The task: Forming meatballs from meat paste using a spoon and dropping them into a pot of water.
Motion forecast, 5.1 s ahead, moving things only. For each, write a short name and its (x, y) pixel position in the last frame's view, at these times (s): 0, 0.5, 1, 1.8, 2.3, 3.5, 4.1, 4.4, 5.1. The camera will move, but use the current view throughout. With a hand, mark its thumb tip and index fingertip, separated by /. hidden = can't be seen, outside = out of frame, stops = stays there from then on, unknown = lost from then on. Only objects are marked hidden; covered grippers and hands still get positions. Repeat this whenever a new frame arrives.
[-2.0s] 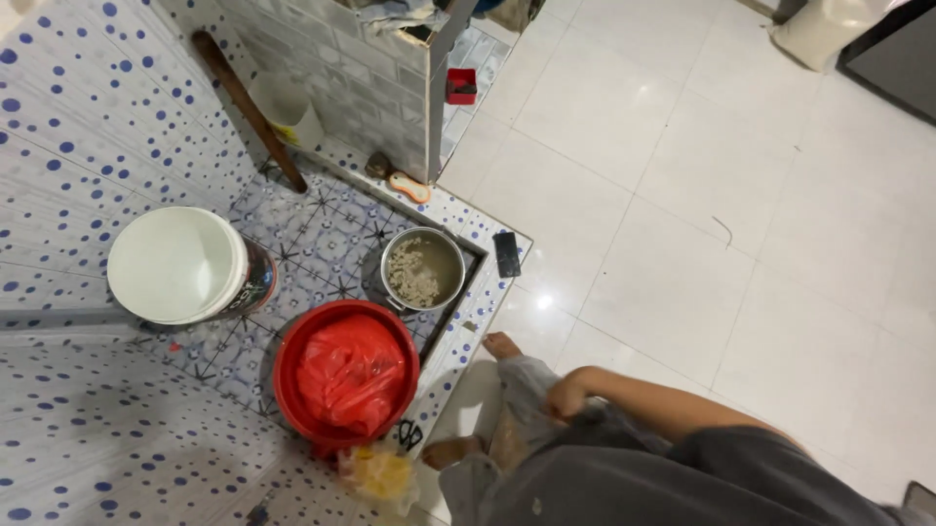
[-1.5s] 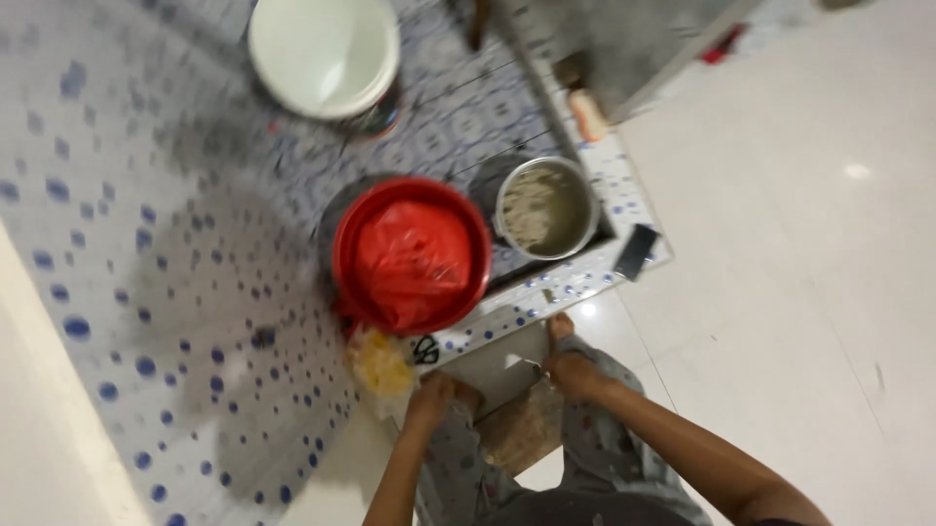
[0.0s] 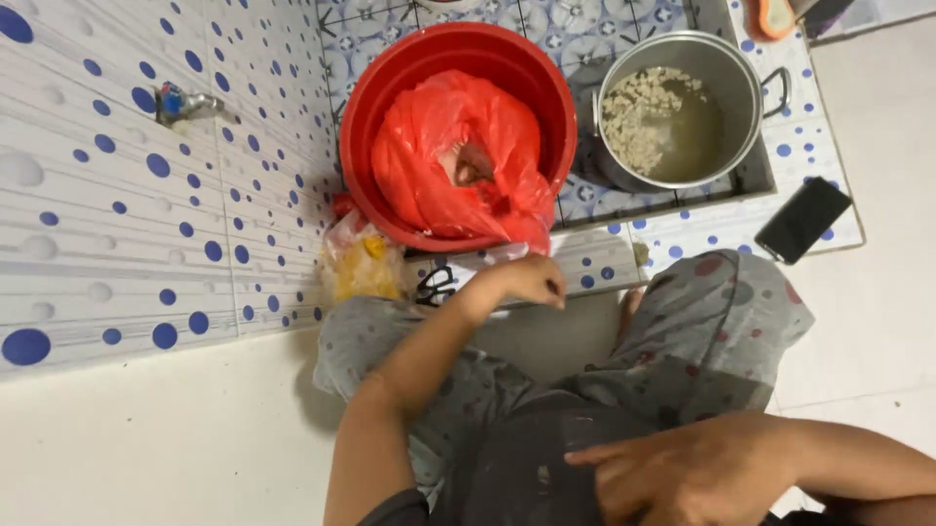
red plastic bag: (459, 153) (491, 104) (501, 172) (438, 151) (443, 155) (444, 152) (470, 161) stops
gold metal spoon: hidden hidden hidden hidden hidden (448, 157) (456, 146) (506, 133) (664, 93)
pink meat paste: (468, 164) (468, 164) (468, 164) (468, 164) (468, 164) (468, 164) (468, 172) (472, 175) (465, 212)
left hand: (552, 295)/(558, 291) (474, 149)/(460, 144) (553, 282)/(559, 284) (414, 237)/(412, 224) (451, 207)/(446, 191) (453, 232)/(451, 232) (446, 167)/(425, 137) (453, 151)/(456, 151) (433, 163)/(444, 158)

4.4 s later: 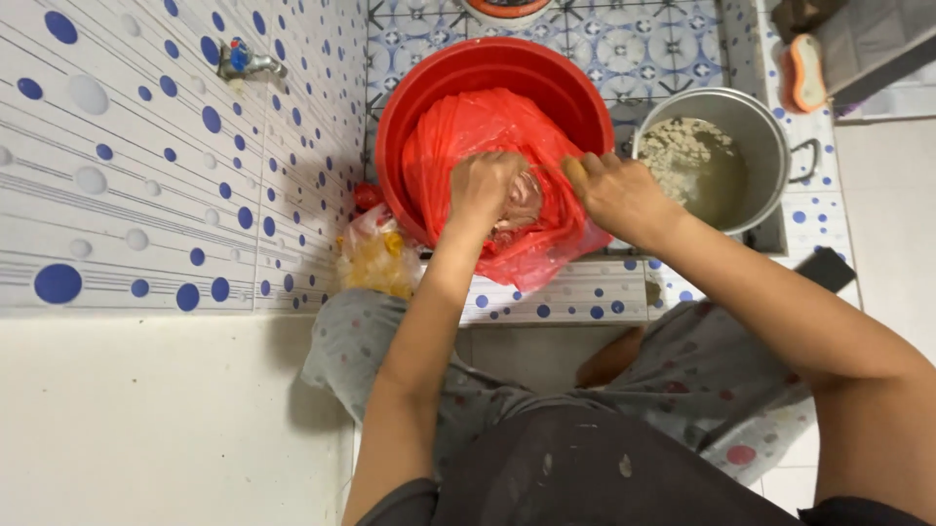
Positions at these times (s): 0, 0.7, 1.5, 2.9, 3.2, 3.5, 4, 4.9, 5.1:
gold metal spoon: (574, 161) (735, 148) (713, 238) (717, 181) (700, 149) hidden hidden (582, 176) (582, 176)
pink meat paste: (515, 202) (503, 242) (518, 213) (520, 148) (505, 153) (510, 143) (506, 123) stops
pale pink meatball: hidden hidden hidden hidden hidden hidden (488, 148) (510, 146) (515, 146)
left hand: (519, 169)/(520, 170) (499, 176)/(510, 173) (523, 180)/(509, 193) (507, 149)/(499, 152) (454, 135)/(494, 150) (487, 141)/(492, 131) (518, 153)/(502, 156) (522, 140)/(520, 154) (540, 149)/(534, 136)
right hand: (589, 177)/(576, 165) (750, 186)/(776, 174) (737, 281)/(716, 278) (740, 196)/(743, 201) (722, 173)/(721, 171) (594, 205)/(578, 199) (580, 211)/(571, 213) (612, 199)/(607, 193) (614, 200)/(608, 194)

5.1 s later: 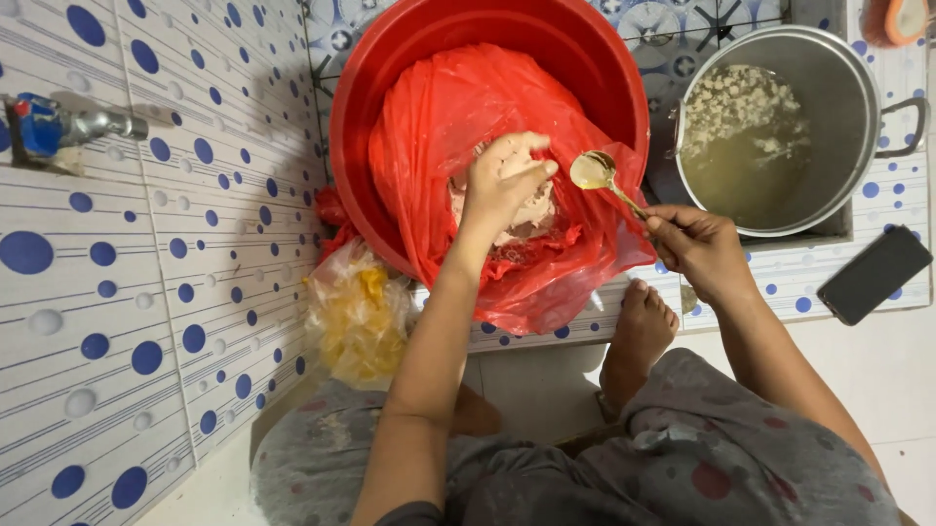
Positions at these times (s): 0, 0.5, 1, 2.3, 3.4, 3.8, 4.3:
gold metal spoon: (610, 186) (621, 178) (622, 175) (568, 164) (761, 136) (775, 116) (717, 134)
pink meat paste: (519, 205) (519, 205) (519, 205) (519, 205) (517, 176) (537, 179) (503, 201)
left hand: (554, 167)/(544, 144) (546, 162)/(540, 172) (560, 171)/(540, 177) (569, 183)/(548, 189) (509, 204)/(517, 185) (508, 155)/(515, 143) (534, 175)/(516, 163)
right hand: (654, 222)/(646, 212) (663, 217)/(655, 208) (668, 217)/(659, 208) (638, 208)/(608, 189) (781, 175)/(777, 170) (789, 155)/(785, 151) (742, 179)/(732, 171)

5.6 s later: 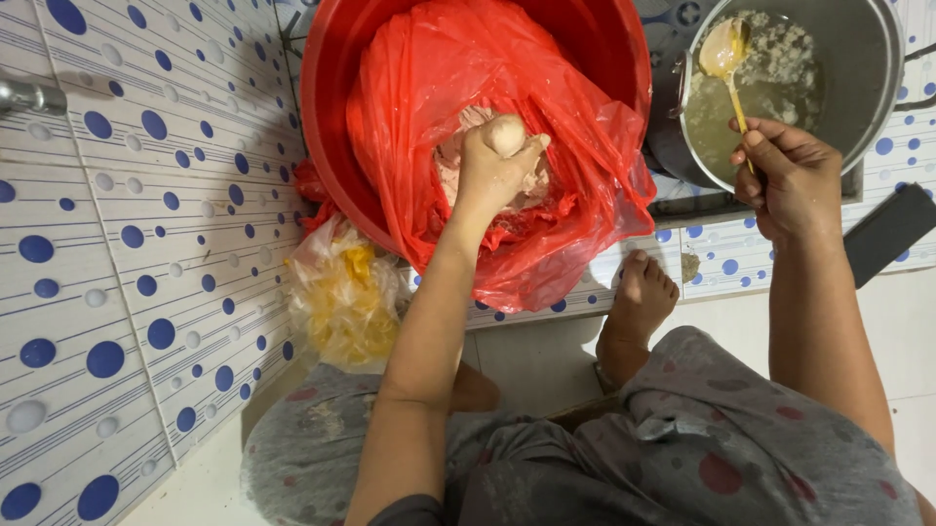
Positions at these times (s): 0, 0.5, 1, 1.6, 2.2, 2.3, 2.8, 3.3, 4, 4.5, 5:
gold metal spoon: (731, 82) (726, 83) (721, 85) (667, 99) (565, 137) (564, 150) (761, 87) (757, 111) (767, 108) (765, 100) (763, 99)
pink meat paste: (494, 164) (494, 164) (494, 164) (494, 164) (494, 164) (494, 164) (523, 151) (503, 148) (513, 170) (497, 176) (497, 176)
pale pink meatball: (505, 136) (511, 134) (514, 130) (517, 126) (521, 141) (531, 146) (742, 61) hidden hidden hidden hidden
left hand: (545, 142)/(529, 144) (550, 146)/(541, 118) (554, 138)/(546, 126) (558, 134)/(547, 129) (546, 146)/(539, 146) (531, 152)/(532, 149) (505, 155)/(493, 128) (491, 170)/(484, 129) (510, 139)/(500, 149) (526, 138)/(512, 131) (535, 145)/(515, 140)
right hand: (754, 129)/(742, 123) (750, 130)/(739, 123) (746, 132)/(734, 125) (708, 151)/(703, 134) (617, 179)/(599, 164) (609, 190)/(592, 177) (785, 131)/(779, 121) (780, 144)/(772, 136) (794, 146)/(789, 137) (791, 137)/(787, 131) (789, 137)/(783, 130)

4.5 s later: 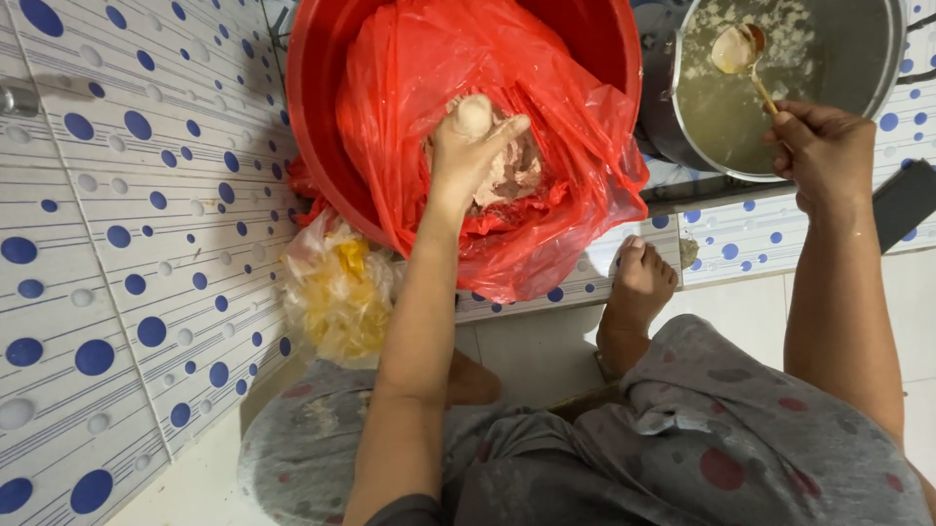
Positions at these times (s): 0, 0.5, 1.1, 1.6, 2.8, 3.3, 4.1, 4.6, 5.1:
gold metal spoon: (755, 76) (752, 74) (756, 71) (748, 69) (574, 105) (542, 141) (768, 51) (556, 176) (625, 134)
pale pink meatball: (472, 115) (474, 122) (477, 127) (487, 125) (502, 130) (511, 137) hidden hidden hidden
left hand: (512, 122)/(499, 116) (522, 129)/(501, 125) (521, 129)/(500, 122) (528, 129)/(514, 117) (551, 138)/(532, 117) (519, 146)/(516, 144) (510, 129)/(498, 139) (509, 97)/(511, 84) (504, 124)/(490, 116)
right hand: (782, 112)/(778, 107) (780, 112)/(774, 106) (783, 111)/(776, 105) (777, 109)/(772, 102) (634, 151)/(616, 134) (585, 176)/(570, 166) (781, 104)/(776, 84) (611, 197)/(595, 187) (679, 173)/(667, 154)

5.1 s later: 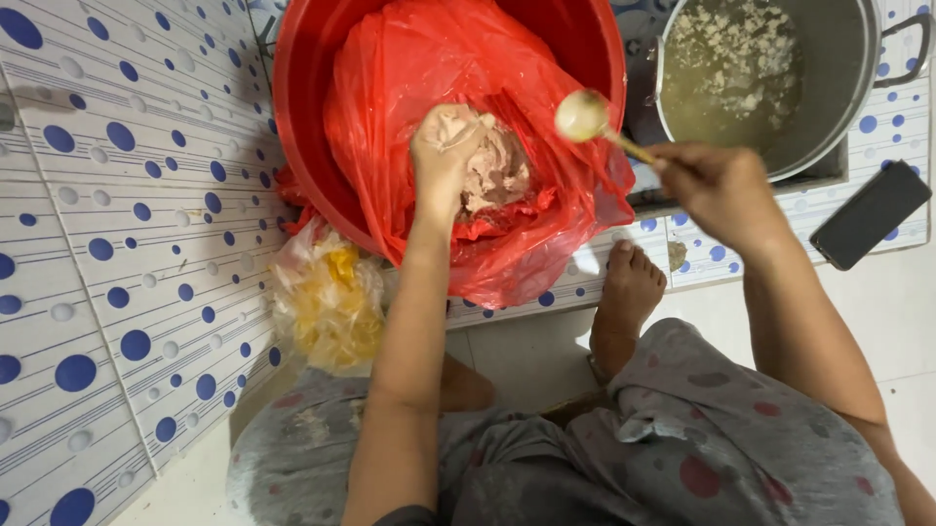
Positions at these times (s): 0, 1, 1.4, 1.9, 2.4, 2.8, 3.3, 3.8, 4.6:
gold metal spoon: (608, 134) (828, 51) (811, 47) (797, 44) (657, 79) (537, 127) (581, 146) (738, 82) (537, 201)
pink meat paste: (477, 158) (482, 155) (455, 163) (455, 163) (455, 163) (455, 163) (457, 150) (481, 147) (450, 268)
pale pink meatball: hidden hidden (465, 129) (470, 130) (483, 128) (488, 139) (549, 121) hidden hidden
left hand: (488, 126)/(474, 118) (477, 106)/(478, 110) (507, 131)/(488, 128) (508, 134)/(495, 127) (527, 138)/(509, 102) (526, 132)/(506, 150) (494, 157)/(497, 153) (492, 151)/(498, 149) (492, 139)/(495, 143)
right hand: (663, 172)/(650, 153) (831, 102)/(821, 87) (816, 105)/(805, 90) (802, 107)/(791, 95) (697, 141)/(690, 121) (598, 169)/(577, 154) (637, 176)/(623, 167) (756, 119)/(752, 94) (604, 221)/(588, 214)

